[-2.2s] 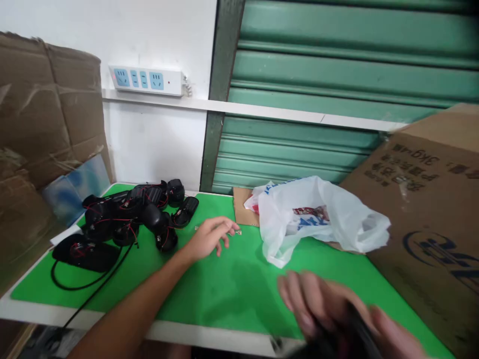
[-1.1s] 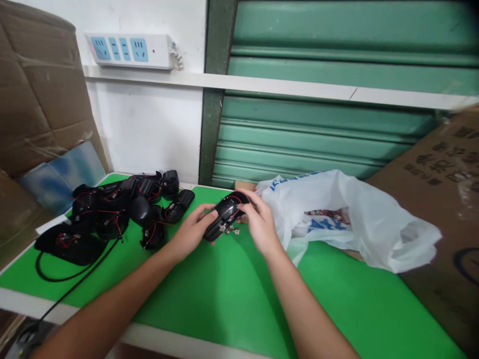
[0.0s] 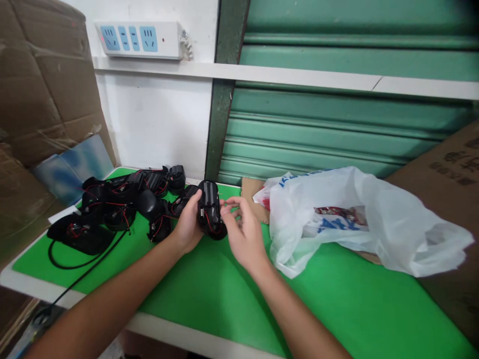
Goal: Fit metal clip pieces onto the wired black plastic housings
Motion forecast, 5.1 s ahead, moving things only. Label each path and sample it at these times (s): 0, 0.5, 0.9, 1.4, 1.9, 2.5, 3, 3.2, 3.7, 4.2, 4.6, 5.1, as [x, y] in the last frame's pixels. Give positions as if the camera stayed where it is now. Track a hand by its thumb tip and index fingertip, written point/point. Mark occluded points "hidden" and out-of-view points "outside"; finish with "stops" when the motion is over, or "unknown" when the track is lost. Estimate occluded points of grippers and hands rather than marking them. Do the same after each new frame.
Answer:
black plastic housing with wires: [211, 208] [208, 199] [227, 216] [219, 218] [224, 223] [217, 215] [211, 209] [211, 208] [214, 211] [221, 218] [217, 217] [211, 208]
left hand: [203, 190]/[223, 191] [194, 185]/[208, 178] [200, 188]/[224, 197] [218, 201]/[233, 210] [226, 204]/[230, 205] [212, 202]/[229, 207] [203, 194]/[212, 196] [203, 196]/[220, 199] [211, 196]/[218, 192] [222, 202]/[226, 201] [216, 200]/[222, 201] [206, 194]/[213, 192]
right hand: [222, 208]/[223, 206] [225, 205]/[225, 201] [243, 196]/[237, 195] [242, 196]/[247, 197] [241, 207]/[247, 184] [237, 206]/[232, 204] [226, 217]/[217, 216] [233, 212]/[223, 217] [240, 209]/[229, 206] [237, 202]/[236, 186] [242, 199]/[234, 196] [225, 207]/[220, 206]

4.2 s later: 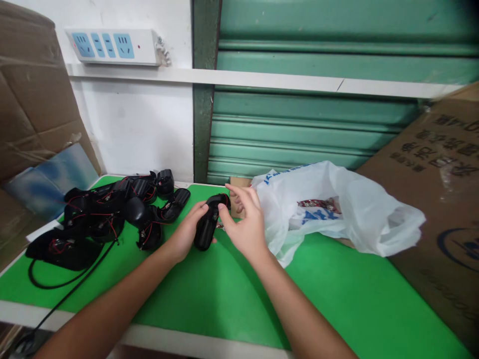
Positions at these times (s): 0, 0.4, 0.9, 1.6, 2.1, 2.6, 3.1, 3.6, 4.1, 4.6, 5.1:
black plastic housing with wires: [210, 220] [207, 219] [200, 211] [205, 215] [201, 211] [204, 216] [204, 218] [204, 214] [206, 202] [202, 221] [208, 222]
left hand: [210, 205]/[214, 203] [204, 203]/[211, 204] [195, 198]/[202, 195] [197, 202]/[213, 204] [194, 197]/[202, 198] [197, 201]/[208, 206] [200, 203]/[215, 206] [198, 200]/[212, 201] [189, 198]/[199, 187] [204, 200]/[219, 210] [203, 201]/[205, 190]
right hand: [224, 204]/[222, 188] [228, 200]/[221, 198] [213, 209]/[208, 209] [222, 207]/[217, 201] [215, 223]/[211, 223] [208, 219]/[208, 220] [207, 215]/[207, 215] [206, 215]/[206, 215] [208, 225]/[208, 200] [215, 232]/[203, 204] [213, 210]/[217, 205]

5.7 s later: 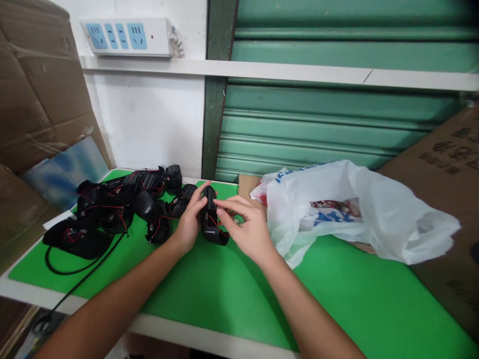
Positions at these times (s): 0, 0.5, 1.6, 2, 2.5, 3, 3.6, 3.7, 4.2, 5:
right hand: [220, 209]/[211, 204] [218, 214]/[209, 214] stops

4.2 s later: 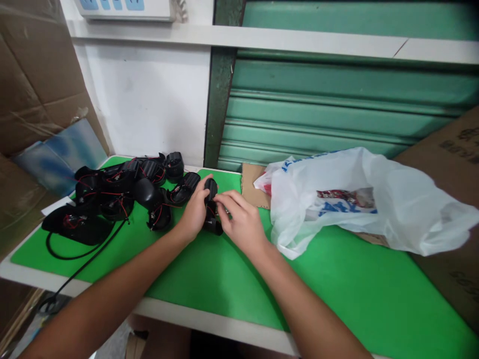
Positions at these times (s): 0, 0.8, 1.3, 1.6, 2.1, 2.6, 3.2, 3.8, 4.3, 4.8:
black plastic housing with wires: [212, 206] [213, 205] [213, 206] [214, 205] [212, 204] [213, 199] [222, 195] stops
left hand: [208, 190]/[214, 176] [207, 189]/[215, 172] [209, 190]/[217, 173] [211, 191]/[217, 173] [211, 189]/[217, 170] [208, 175]/[209, 161] [223, 189]/[221, 167] [224, 189]/[218, 169] [223, 191]/[217, 168] [223, 192]/[220, 173]
right hand: [220, 203]/[209, 201] [219, 201]/[211, 203] [220, 204]/[217, 212] [220, 205]/[217, 213] [218, 203]/[215, 212] [225, 190]/[229, 176] [228, 187]/[226, 180] [228, 189]/[233, 170] [224, 192]/[232, 171] [225, 192]/[234, 173]

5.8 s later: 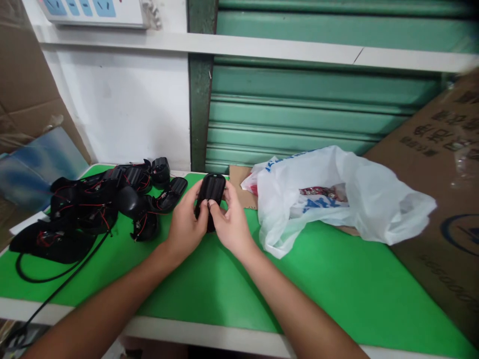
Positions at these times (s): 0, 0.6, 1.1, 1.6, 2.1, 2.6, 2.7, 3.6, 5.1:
black plastic housing with wires: [210, 200] [210, 199] [209, 198] [207, 200] [209, 198] [211, 199] [210, 197] [188, 195] [197, 204]
small metal clip with red wire: hidden hidden hidden hidden hidden hidden hidden [215, 215] [228, 198]
left hand: [206, 201]/[208, 180] [206, 194]/[207, 177] [208, 197]/[215, 188] [207, 198]/[215, 188] [212, 196]/[217, 184] [214, 197]/[214, 181] [211, 194]/[213, 181] [178, 177]/[198, 178] [195, 182]/[203, 181]
right hand: [208, 200]/[215, 180] [215, 192]/[215, 182] [213, 193]/[213, 183] [213, 193]/[213, 184] [214, 192]/[215, 182] [215, 191]/[215, 181] [215, 191]/[215, 180] [214, 218]/[211, 217] [223, 190]/[219, 180]

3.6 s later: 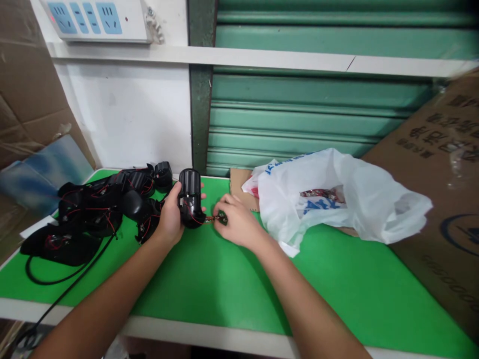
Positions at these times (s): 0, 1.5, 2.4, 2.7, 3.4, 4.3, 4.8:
black plastic housing with wires: [191, 197] [200, 206] [205, 210] stops
small metal clip with red wire: [217, 217] [230, 200] [221, 193] [222, 193] [213, 199] [210, 201] [210, 203]
left hand: [182, 181]/[200, 182] [198, 185]/[206, 184] [199, 195]/[217, 192] [201, 196]/[219, 194] [200, 195]/[217, 190] stops
right hand: [217, 220]/[214, 219] [225, 193]/[221, 183] [222, 192]/[223, 190] [222, 192]/[224, 186] [215, 198]/[213, 196] [215, 201]/[210, 202] [217, 204]/[209, 206]

